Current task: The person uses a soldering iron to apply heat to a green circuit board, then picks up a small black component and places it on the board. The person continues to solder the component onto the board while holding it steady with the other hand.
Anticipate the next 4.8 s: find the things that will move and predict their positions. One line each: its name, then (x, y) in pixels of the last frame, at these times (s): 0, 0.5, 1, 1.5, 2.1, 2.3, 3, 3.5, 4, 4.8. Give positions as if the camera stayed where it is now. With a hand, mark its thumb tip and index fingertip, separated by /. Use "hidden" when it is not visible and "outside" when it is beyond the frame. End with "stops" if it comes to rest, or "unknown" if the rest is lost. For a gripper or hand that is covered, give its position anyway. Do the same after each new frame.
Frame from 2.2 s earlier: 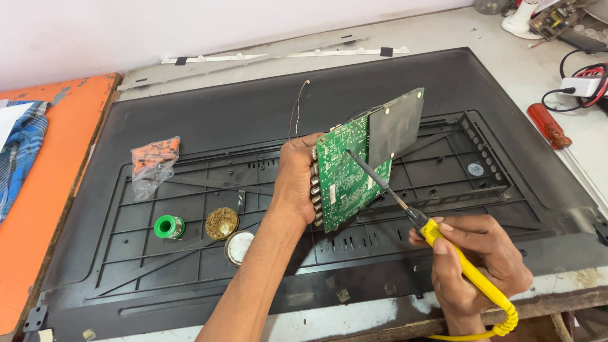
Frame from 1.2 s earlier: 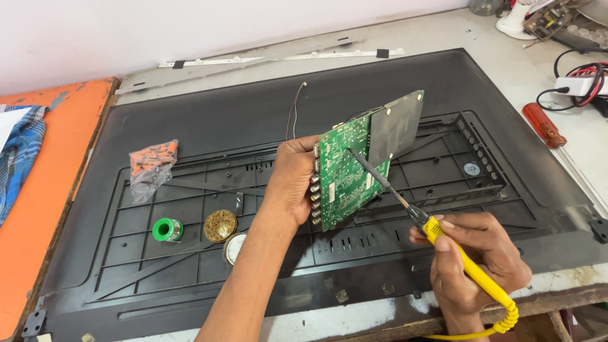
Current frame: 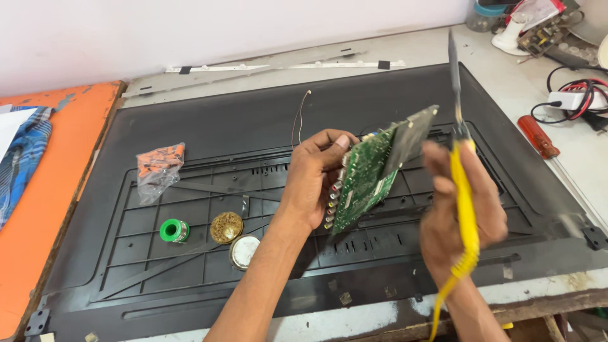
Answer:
green circuit board: (380, 169) (386, 192) (389, 191) stops
yellow soldering iron: (462, 152) (447, 136) (454, 136) stops
small black capacitor: hidden (348, 145) (343, 143) (348, 139) (343, 133) (342, 135) (338, 137) stops
left hand: (344, 137)/(354, 145) (340, 139)/(355, 143) (334, 137)/(346, 144) (345, 142)/(346, 125) (334, 132)/(340, 121) (335, 134)/(341, 128) (327, 129)/(335, 144) (327, 127)/(333, 148) (326, 127)/(328, 145) (327, 126)/(332, 128)
right hand: (443, 175)/(461, 149) (427, 164)/(441, 134) (436, 160)/(447, 136) (439, 163)/(450, 136) stops

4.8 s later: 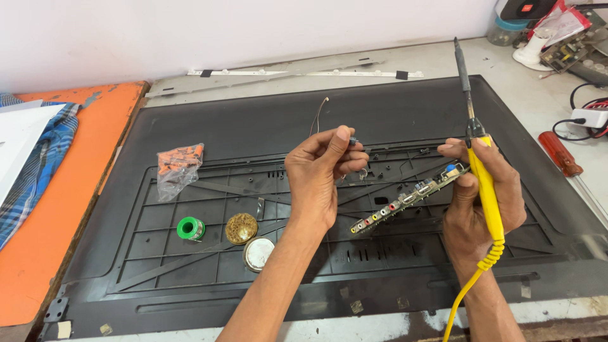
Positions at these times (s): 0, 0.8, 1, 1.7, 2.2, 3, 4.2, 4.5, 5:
small black capacitor: (351, 142) (363, 138) (366, 137) (368, 142) (373, 144) (370, 149) stops
left hand: (346, 131)/(351, 133) (355, 139)/(359, 129) (360, 148)/(363, 131) (362, 144)/(367, 134) (363, 148)/(368, 134) (364, 151)/(370, 139) (363, 154)/(367, 141) stops

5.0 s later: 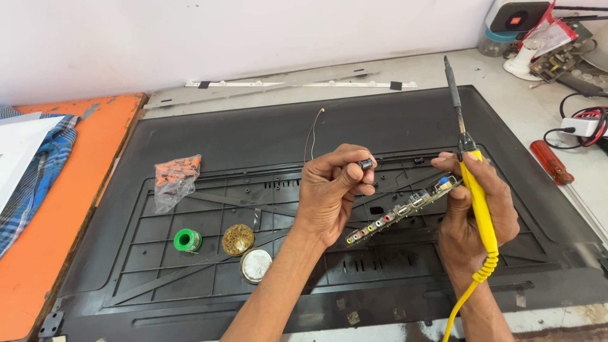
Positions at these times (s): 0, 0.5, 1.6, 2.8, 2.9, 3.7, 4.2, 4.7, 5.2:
small black capacitor: (366, 164) (366, 165) (367, 166) (366, 167) (366, 166) hidden hidden (302, 183) hidden
left hand: (358, 167)/(364, 155) (359, 168)/(364, 156) (360, 169)/(365, 157) (359, 170)/(363, 158) (359, 170)/(363, 158) (311, 168)/(321, 153) (302, 180)/(305, 170) (293, 186)/(303, 176) (374, 167)/(382, 158)

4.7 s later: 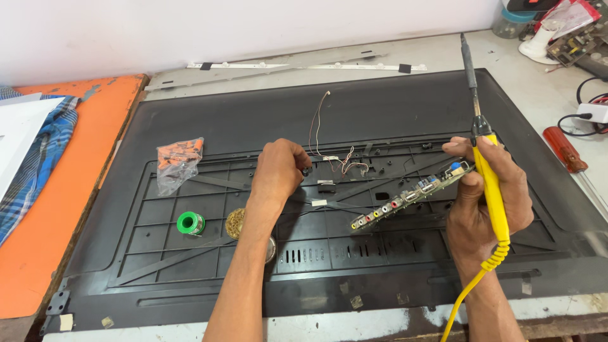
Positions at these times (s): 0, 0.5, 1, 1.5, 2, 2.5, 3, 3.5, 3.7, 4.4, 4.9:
green circuit board: (411, 196) (409, 197) (425, 176) (401, 162) (385, 152) (375, 161) (386, 169) (399, 166) stops
yellow soldering iron: (485, 146) (483, 147) (497, 147) (513, 167) (252, 220) (240, 220) (467, 263) (441, 250) (438, 253) (431, 254) (430, 255)
left hand: (296, 174)/(307, 164) (380, 154)/(389, 145) (423, 201)/(428, 173) (379, 154)/(382, 152) (367, 146)/(377, 147) (367, 143)/(375, 139) (352, 152)/(367, 155) (350, 155)/(368, 143) (353, 154)/(369, 145) (350, 158)/(370, 149) (352, 158)/(372, 151)
right hand: (466, 172)/(480, 148) (462, 173)/(477, 149) (477, 176)/(497, 142) (517, 195)/(540, 156) (251, 216)/(244, 205) (231, 219)/(235, 210) (498, 278)/(484, 247) (459, 266)/(456, 237) (457, 267)/(451, 243) (445, 264)/(443, 240) (438, 266)/(439, 240)

